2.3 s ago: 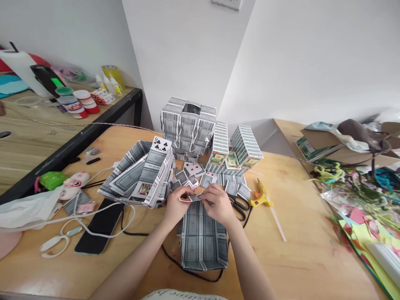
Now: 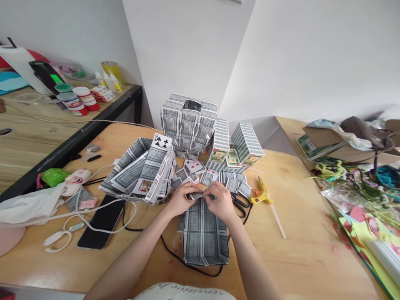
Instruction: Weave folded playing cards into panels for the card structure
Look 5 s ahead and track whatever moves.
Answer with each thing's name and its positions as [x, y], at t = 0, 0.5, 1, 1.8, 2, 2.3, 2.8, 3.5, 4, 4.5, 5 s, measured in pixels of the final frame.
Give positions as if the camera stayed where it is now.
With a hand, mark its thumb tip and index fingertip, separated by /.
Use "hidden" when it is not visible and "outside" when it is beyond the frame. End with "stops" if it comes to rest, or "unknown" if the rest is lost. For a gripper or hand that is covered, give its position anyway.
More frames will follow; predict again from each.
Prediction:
folded playing card piece: [196, 195] [194, 186] [196, 184] [198, 187] stops
left hand: [198, 198]/[203, 193] [192, 192]/[193, 181] [192, 187]/[194, 185] [193, 188]/[195, 190] [194, 189]/[196, 189] [195, 188]/[198, 187] [197, 190]/[200, 185] [198, 193]/[201, 186] [198, 193]/[202, 187] [198, 194]/[200, 183] [199, 194]/[198, 179]
right hand: [207, 194]/[204, 198] [206, 190]/[202, 190] [206, 189]/[202, 189] [209, 191]/[202, 189] [209, 191]/[203, 188] [210, 191]/[202, 187] [205, 189]/[201, 187] [210, 191]/[205, 190] stops

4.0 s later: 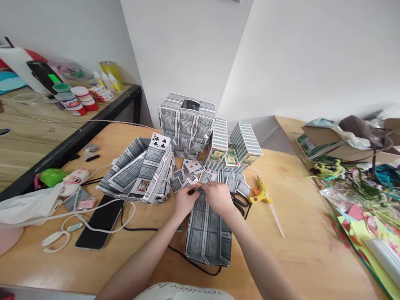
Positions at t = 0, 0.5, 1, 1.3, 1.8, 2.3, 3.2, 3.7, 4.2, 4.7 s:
shallow woven playing-card tray: [209, 229] [209, 229] [209, 229] [208, 228] [208, 228] [208, 227] [208, 228] [221, 207] [215, 200] [208, 211]
left hand: [197, 192]/[200, 186] [197, 194]/[198, 183] [198, 194]/[196, 179] [198, 192]/[200, 174] [202, 189]/[204, 191] [200, 189]/[204, 191] [209, 194]/[208, 193] [196, 188]/[194, 192] [194, 191]/[195, 179] [190, 192]/[198, 188]
right hand: [207, 191]/[203, 191] [206, 189]/[203, 190] [205, 189]/[203, 189] [215, 194]/[212, 189] [216, 192]/[213, 192] [216, 192]/[213, 192] [236, 188]/[234, 185] [260, 204]/[246, 196] [235, 203]/[236, 190] [233, 196]/[230, 202]

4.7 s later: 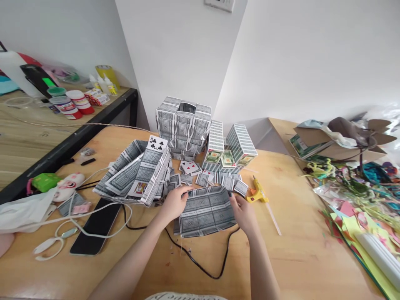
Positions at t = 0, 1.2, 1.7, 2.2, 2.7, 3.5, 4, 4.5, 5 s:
shallow woven playing-card tray: [206, 212] [206, 219] [209, 222] [207, 224] [207, 224] [207, 224] [204, 223] [205, 221] [201, 214]
folded square playing card piece: [229, 183] [228, 183] [214, 185] [210, 187] [200, 184] [214, 188] [224, 193] [211, 216] [211, 216]
folded playing card piece: hidden hidden hidden hidden hidden hidden hidden [226, 173] [220, 181]
left hand: [188, 194]/[195, 189] [191, 196]/[199, 193] [195, 199]/[200, 196] [187, 189]/[189, 187] [197, 174]/[197, 175] [199, 189]/[197, 186] [201, 195]/[203, 195] [208, 199]/[209, 189] [201, 190]/[199, 193]
right hand: [230, 196]/[228, 202] [231, 182]/[228, 178] [220, 183]/[218, 183] [214, 188]/[211, 189] [209, 183]/[208, 183] [217, 179]/[214, 177] [226, 175]/[221, 171] [227, 177]/[225, 177] [224, 184]/[218, 181]

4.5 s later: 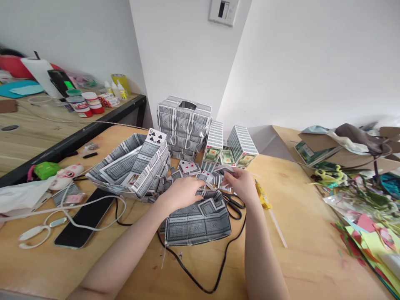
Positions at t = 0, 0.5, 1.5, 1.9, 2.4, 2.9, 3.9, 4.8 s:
shallow woven playing-card tray: [198, 219] [194, 212] [194, 212] [194, 212] [193, 212] [193, 213] stops
folded playing card piece: [224, 170] [217, 178] [213, 186] [212, 187] [208, 186] [205, 187] stops
left hand: [204, 197]/[205, 187] [197, 187]/[195, 191] [198, 186]/[193, 192] [197, 187]/[193, 192] [198, 186]/[193, 191] [198, 188]/[194, 191] [199, 188]/[196, 191] [198, 190]/[198, 190]
right hand: [224, 174]/[223, 174] [221, 181]/[215, 179] [223, 184]/[216, 184] [223, 185]/[216, 184] [216, 186]/[211, 186] [213, 187]/[208, 184] [215, 187]/[211, 187] [213, 189]/[209, 191]

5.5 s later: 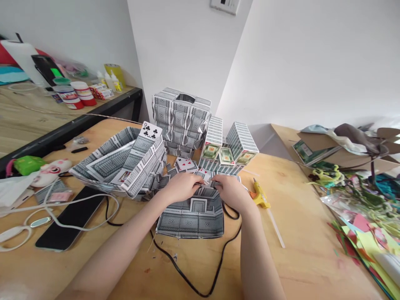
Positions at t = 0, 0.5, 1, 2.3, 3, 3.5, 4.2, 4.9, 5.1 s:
right hand: [220, 187]/[211, 187] [219, 188]/[212, 187] [220, 189]/[213, 188] [220, 188]/[216, 190] [220, 188]/[216, 191] [219, 187]/[215, 189] [212, 187]/[208, 186] stops

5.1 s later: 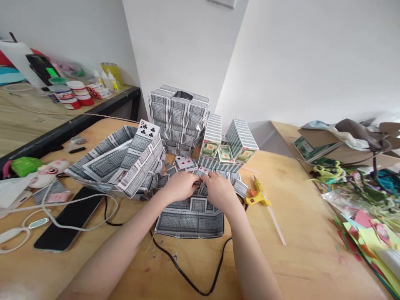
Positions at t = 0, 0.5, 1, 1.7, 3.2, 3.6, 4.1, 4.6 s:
folded playing card piece: [202, 185] [205, 183] [203, 184] [203, 183] [205, 184] [210, 184] stops
right hand: [209, 185]/[204, 183] [214, 188]/[207, 183] [211, 185]/[209, 187] [209, 183]/[209, 186] [220, 193]/[207, 189] [220, 188]/[214, 187] [223, 188]/[219, 190] [221, 188]/[219, 192]

